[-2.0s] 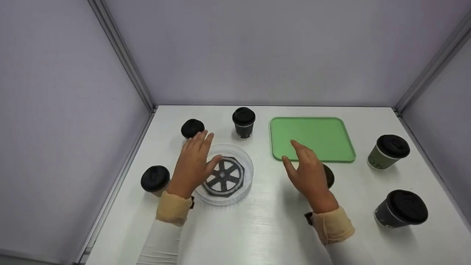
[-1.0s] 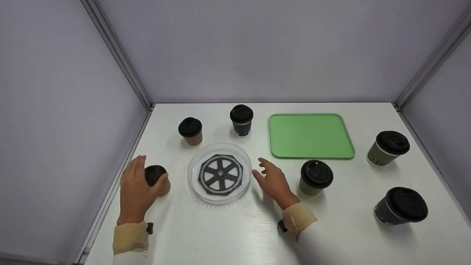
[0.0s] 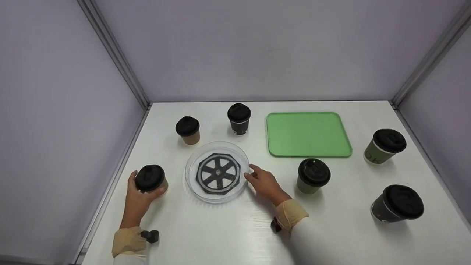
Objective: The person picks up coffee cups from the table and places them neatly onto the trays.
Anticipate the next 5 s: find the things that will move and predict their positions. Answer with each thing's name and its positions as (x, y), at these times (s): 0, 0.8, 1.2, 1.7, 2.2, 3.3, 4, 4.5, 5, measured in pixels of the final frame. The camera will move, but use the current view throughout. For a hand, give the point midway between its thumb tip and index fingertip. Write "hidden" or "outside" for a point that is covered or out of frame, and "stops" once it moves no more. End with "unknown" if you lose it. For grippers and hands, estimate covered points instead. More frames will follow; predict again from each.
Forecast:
brown paper coffee cup with black lid: (152, 181) (159, 171) (172, 162) (192, 159) (211, 170) (218, 175) (218, 179) stops
left hand: (151, 177) (158, 168) (173, 160) (194, 155) (212, 165) (220, 171) (219, 175) stops

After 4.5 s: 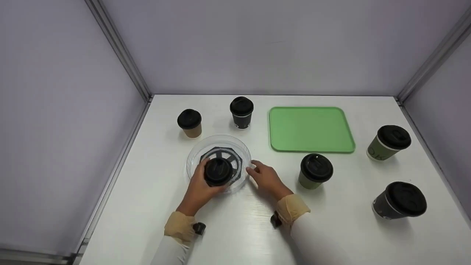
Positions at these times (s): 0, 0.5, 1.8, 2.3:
left hand: (219, 170) (219, 170) (201, 151) (191, 132)

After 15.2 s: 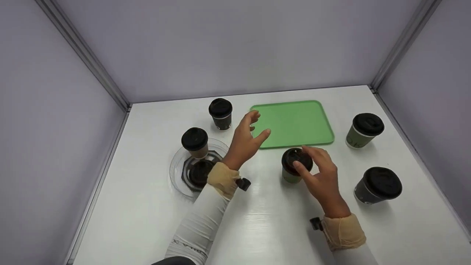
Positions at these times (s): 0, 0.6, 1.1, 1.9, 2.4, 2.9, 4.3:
green paper coffee cup with black lid: (296, 166) (296, 166) (296, 166) (296, 165) (297, 164) (298, 163) (308, 133)
left hand: (264, 119) (263, 132) (259, 136) stops
right hand: (297, 154) (308, 154) (303, 158) (299, 163) (300, 163) (300, 163) (310, 134)

